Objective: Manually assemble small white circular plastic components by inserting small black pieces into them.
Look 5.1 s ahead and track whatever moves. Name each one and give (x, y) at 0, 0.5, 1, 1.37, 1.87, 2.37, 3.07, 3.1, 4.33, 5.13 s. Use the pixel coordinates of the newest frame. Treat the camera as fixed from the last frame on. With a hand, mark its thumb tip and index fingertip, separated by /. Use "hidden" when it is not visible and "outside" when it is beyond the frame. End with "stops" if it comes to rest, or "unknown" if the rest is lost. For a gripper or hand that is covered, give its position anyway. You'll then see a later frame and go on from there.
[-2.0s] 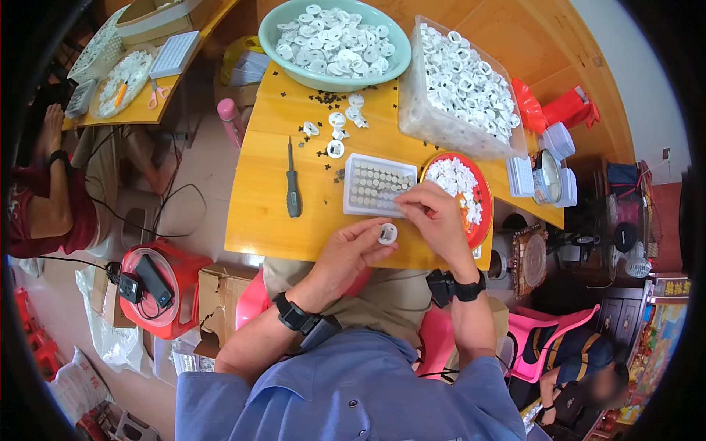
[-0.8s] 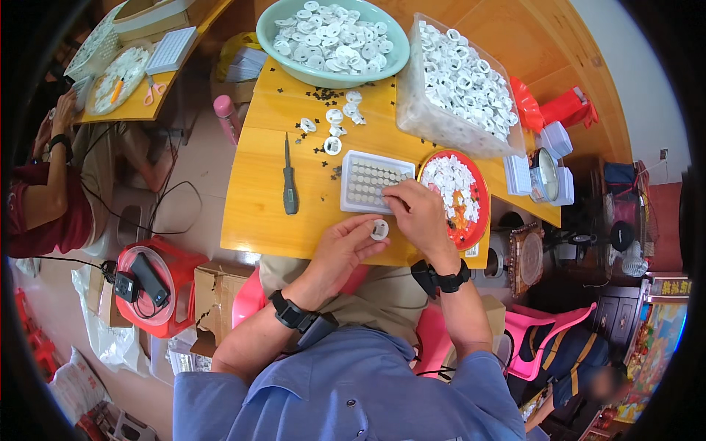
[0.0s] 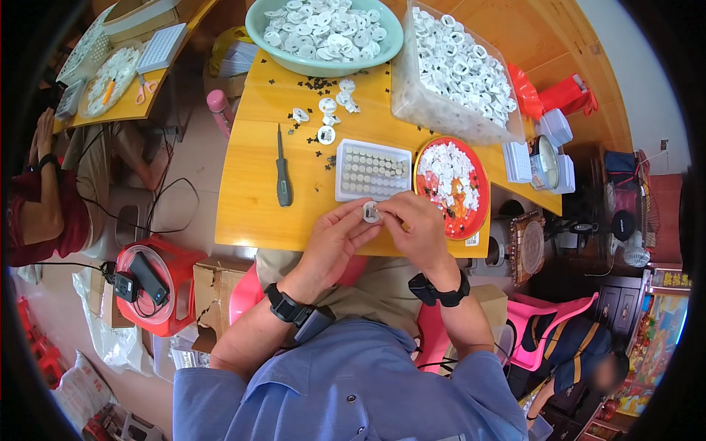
white round plastic housing: (372, 212) (371, 212) (368, 211) (368, 210) (369, 211) (368, 214) (369, 221) (369, 221) (372, 220) (357, 209)
left hand: (360, 209)/(373, 201) (360, 210)/(371, 202) (356, 208)/(369, 200) (356, 208)/(368, 200) (357, 208)/(369, 200) (359, 211)/(370, 203) (360, 217)/(370, 210) (361, 217)/(371, 210) (359, 214)/(373, 209) (345, 206)/(356, 194)
right hand: (385, 215)/(384, 207) (381, 213)/(380, 210) (385, 203)/(374, 189) (390, 188)/(385, 181) (383, 210)/(384, 206) (381, 215)/(380, 209) (380, 220)/(381, 216) (380, 220)/(382, 215) (459, 203)/(459, 198) (379, 224)/(380, 213)

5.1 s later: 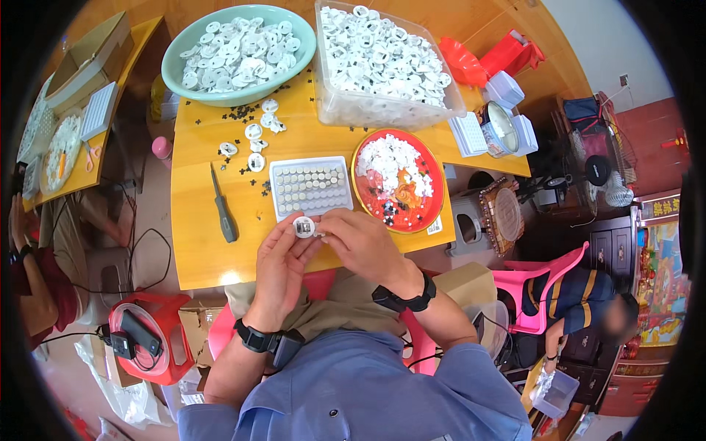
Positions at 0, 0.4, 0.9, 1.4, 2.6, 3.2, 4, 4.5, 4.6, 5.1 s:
white round plastic housing: (303, 227) (310, 226) (322, 228) (324, 230) (322, 237) (323, 233) (322, 231) (319, 228) (318, 229) hidden
left hand: (290, 227)/(300, 212) (297, 228)/(307, 214) (309, 231)/(319, 217) (312, 232)/(323, 218) (316, 235)/(320, 227) (317, 239)/(322, 220) (309, 233)/(318, 219) (307, 232)/(313, 218) (306, 232)/(313, 220) (303, 226)/(313, 217)
right hand: (326, 237)/(324, 226) (334, 233)/(328, 223) (337, 228)/(330, 220) (337, 229)/(331, 224) (330, 236)/(328, 228) (332, 232)/(328, 226) (332, 228)/(333, 218) (321, 239)/(323, 229) (321, 241)/(321, 231) (324, 181)/(319, 175)

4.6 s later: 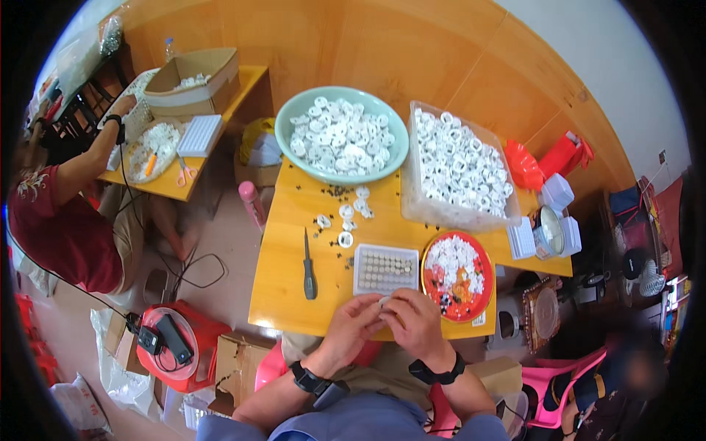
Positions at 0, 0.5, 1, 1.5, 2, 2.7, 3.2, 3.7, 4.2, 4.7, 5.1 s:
white round plastic housing: (365, 212) (365, 212) (367, 210) (375, 281) (388, 302) (388, 309) (386, 305) stops
left hand: (375, 304)/(382, 295) (373, 298)/(382, 292) (374, 298)/(384, 295) (364, 290)/(384, 284) (377, 300)/(388, 287) (380, 307)/(385, 302) (376, 301)/(384, 297) stops
right hand: (386, 313)/(390, 305) (403, 266)/(399, 260) (375, 210)/(378, 208) (399, 292)/(391, 282) (404, 301)/(401, 292) (398, 285)/(386, 273) (396, 278)/(394, 274) (395, 305)/(394, 300) (393, 305)/(393, 303) (392, 303)/(392, 301) (389, 296)/(379, 285)

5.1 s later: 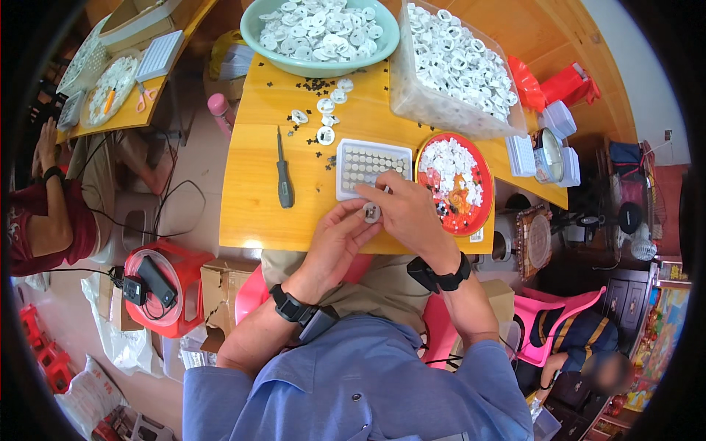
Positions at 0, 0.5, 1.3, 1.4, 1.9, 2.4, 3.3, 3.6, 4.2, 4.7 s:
left hand: (361, 210)/(369, 203) (360, 210)/(369, 203) (361, 211)/(369, 202) (362, 211)/(369, 202) (363, 212)/(367, 202) (364, 217)/(369, 210) (375, 226)/(375, 218) stops
right hand: (379, 205)/(367, 191) (386, 188)/(383, 181) (383, 218)/(382, 213) (382, 218)/(382, 213) (382, 213)/(381, 209) (381, 218)/(383, 209) (456, 189)/(459, 179) (452, 194)/(453, 182) (451, 194)/(454, 183) (457, 193)/(459, 188)

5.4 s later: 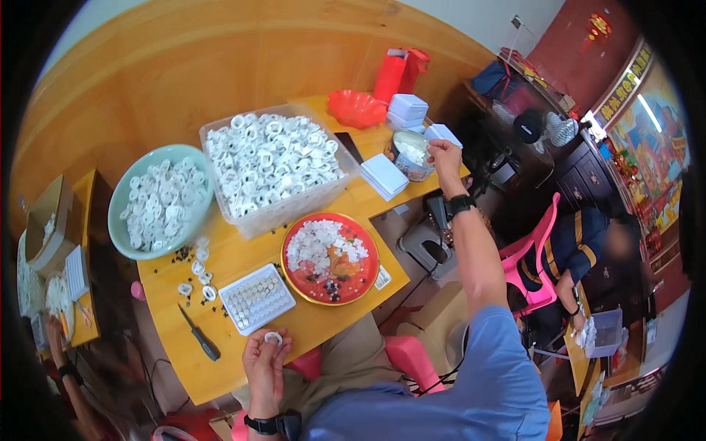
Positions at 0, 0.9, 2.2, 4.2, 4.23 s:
white round plastic housing: (272, 340) (277, 333) (285, 332) (289, 326) (290, 326)
left hand: (272, 337)/(270, 331) (274, 333)/(276, 327) (285, 332)/(288, 322) (279, 329)/(287, 312) (279, 329)/(287, 312)
right hand: (429, 148)/(429, 144) (338, 259)/(332, 251) (297, 324)/(291, 318) stops

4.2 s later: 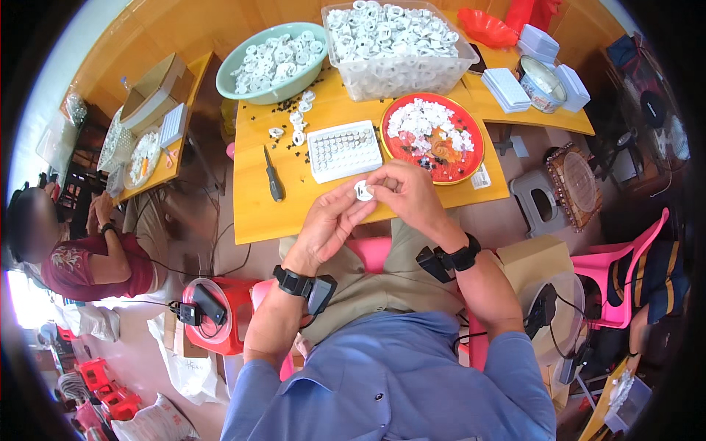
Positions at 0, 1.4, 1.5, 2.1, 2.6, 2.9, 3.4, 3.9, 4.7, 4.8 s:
right hand: (374, 188)/(374, 182) (372, 194)/(369, 187) (372, 194)/(369, 188) (373, 190)/(370, 186) (373, 191)/(371, 184) (374, 187)/(372, 179) (372, 191)/(372, 185) (376, 185)/(375, 180) (407, 97)/(402, 94) (420, 110)/(413, 107)

